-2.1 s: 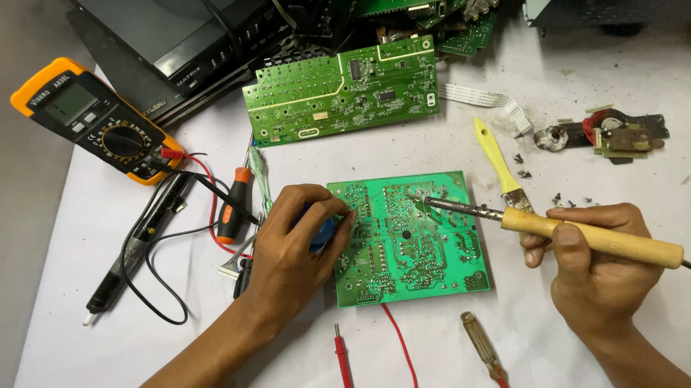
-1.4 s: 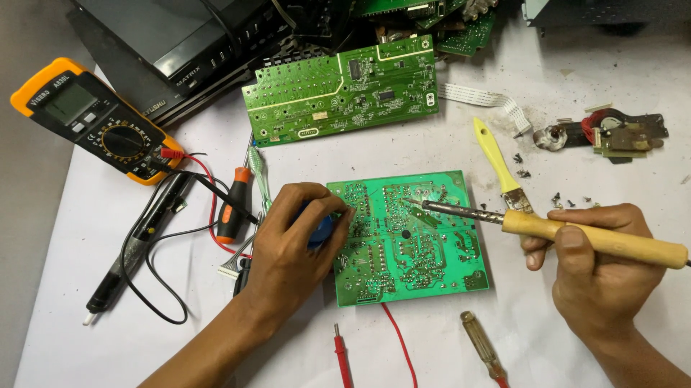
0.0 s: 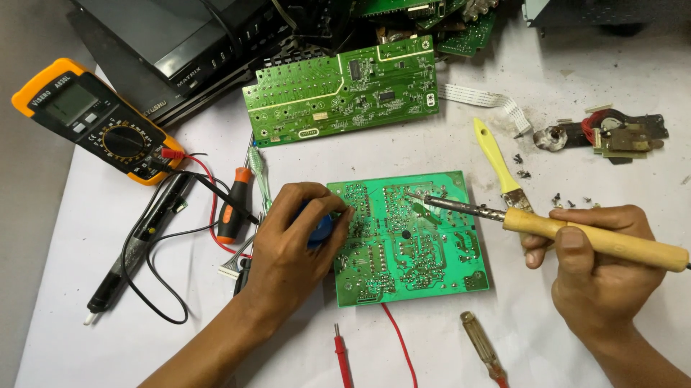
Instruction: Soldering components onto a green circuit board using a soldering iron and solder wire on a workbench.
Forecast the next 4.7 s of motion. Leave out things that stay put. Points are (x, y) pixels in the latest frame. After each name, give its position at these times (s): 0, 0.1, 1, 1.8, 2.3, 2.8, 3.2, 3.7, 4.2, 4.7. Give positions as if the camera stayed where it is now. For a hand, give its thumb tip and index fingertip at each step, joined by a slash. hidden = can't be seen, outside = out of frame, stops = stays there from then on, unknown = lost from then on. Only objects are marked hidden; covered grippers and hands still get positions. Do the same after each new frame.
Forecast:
soldering iron with wooden handle: (547, 227) (547, 227) (552, 224) (681, 166) (659, 179) (640, 190) (586, 218) (606, 243) (605, 244) (608, 231)
left hand: (346, 208)/(340, 205) (346, 207)/(340, 205) (347, 206)/(339, 205) (346, 208)/(339, 207) (347, 209)/(339, 206) (351, 210)/(343, 209) (357, 212)/(349, 208) (359, 222)/(353, 218) stops
right hand: (572, 222)/(573, 220) (572, 223)/(573, 220) (578, 219)/(575, 216) (681, 199)/(660, 201) unknown

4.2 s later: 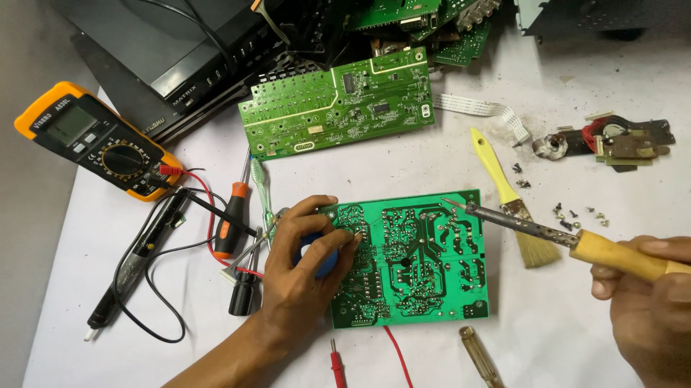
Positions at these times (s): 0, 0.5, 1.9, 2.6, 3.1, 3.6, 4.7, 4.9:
soldering iron with wooden handle: (610, 254) (612, 241) (621, 211) (601, 236) (690, 217) (660, 256) (614, 285) (614, 287)
blue solder wire spool: (318, 254) (317, 253) (320, 243) (324, 241) (326, 246) (324, 247) (329, 248) (322, 244)
right hand: (672, 263)/(651, 245) (672, 246)/(645, 233) (660, 210)/(634, 201) (626, 234)/(617, 227) outside outside/(682, 256) (642, 278)/(637, 279) (642, 280)/(636, 281)

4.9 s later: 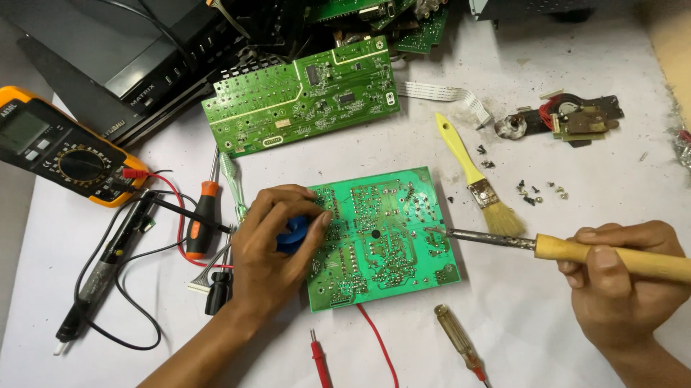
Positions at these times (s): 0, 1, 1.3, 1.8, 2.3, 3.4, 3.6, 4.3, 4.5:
soldering iron with wooden handle: (574, 252) (565, 252) (558, 251) (556, 248) stops
blue solder wire spool: (293, 232) (354, 257) stops
left hand: (326, 215)/(319, 213) (387, 244)/(379, 241) stops
right hand: (598, 243)/(594, 245) (594, 248)/(585, 240) (581, 243)/(574, 242) (579, 236)/(574, 238) (576, 232)/(571, 235) stops

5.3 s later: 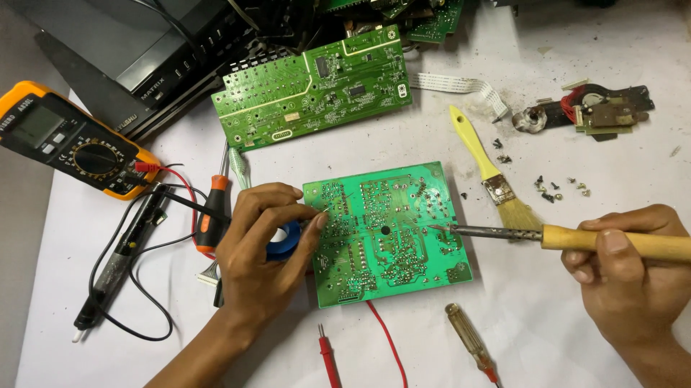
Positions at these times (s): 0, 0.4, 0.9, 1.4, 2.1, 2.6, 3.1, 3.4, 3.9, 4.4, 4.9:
soldering iron with wooden handle: (582, 240) (584, 236) (636, 203) (611, 207) (569, 213) (558, 220) (559, 219) (560, 223) (545, 233) (543, 240) (538, 260)
blue solder wire spool: (281, 238) (290, 237) (275, 235) (271, 242) (265, 257) (243, 265) (264, 271) (280, 271) (282, 268) (281, 268) (283, 274)
squarish bright green circuit board: (388, 234) (388, 234) (388, 234) (388, 234) (388, 234) (386, 232) (395, 233) (410, 231) (408, 231) stops
left hand: (320, 214)/(310, 211) (327, 217)/(318, 215) (321, 221)/(306, 225) (316, 232)/(302, 233) (296, 249)/(289, 244) (279, 266)/(276, 266) (297, 272)/(295, 272) (311, 270)/(308, 268) (318, 266)/(311, 263) (316, 270)/(311, 266) (315, 277)/(314, 275)
right hand: (609, 226)/(603, 232) (612, 222)/(603, 230) (670, 199)/(652, 205) unknown

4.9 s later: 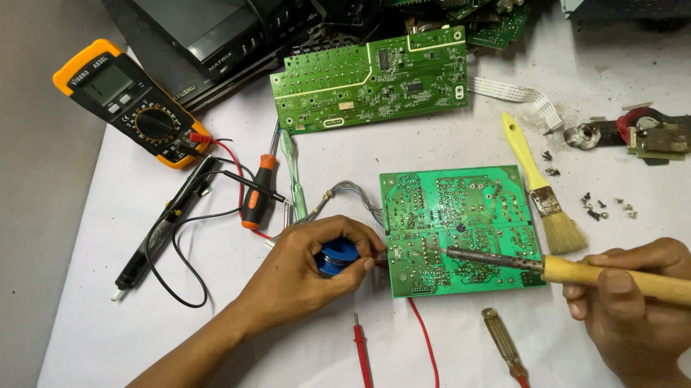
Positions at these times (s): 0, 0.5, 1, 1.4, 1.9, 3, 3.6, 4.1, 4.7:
soldering iron with wooden handle: (583, 275) (580, 282) (579, 284) (576, 286) stops
right hand: (614, 263)/(605, 265) (609, 274)/(610, 273) (605, 273)/(606, 276) (603, 273)/(603, 277) (604, 270)/(605, 277) (601, 270)/(604, 277) stops

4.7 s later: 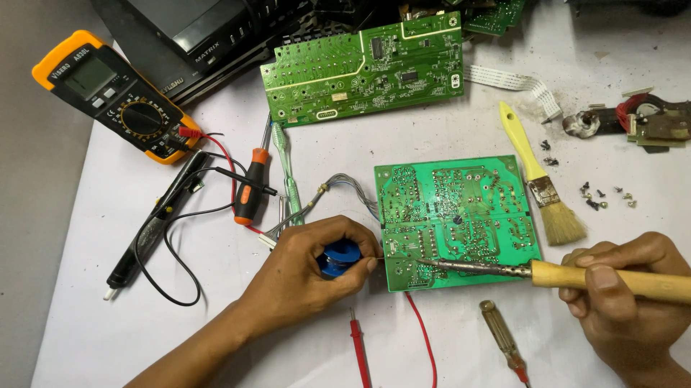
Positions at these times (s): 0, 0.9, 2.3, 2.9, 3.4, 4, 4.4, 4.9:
soldering iron with wooden handle: (571, 277) (571, 277) (565, 276) (575, 255) (559, 268) (554, 274) stops
blue solder wire spool: (339, 258) (337, 257) (325, 253) (318, 243) stops
left hand: (371, 264)/(369, 260) (369, 263)/(368, 258) (356, 263)/(355, 262) (352, 249)/(350, 245) stops
right hand: (596, 263)/(600, 270) (596, 263)/(602, 269) (589, 264)/(592, 269) (608, 262)/(595, 245) (579, 264)/(581, 261) (572, 270)/(575, 267) (570, 274)/(574, 268) (567, 269)/(572, 270)

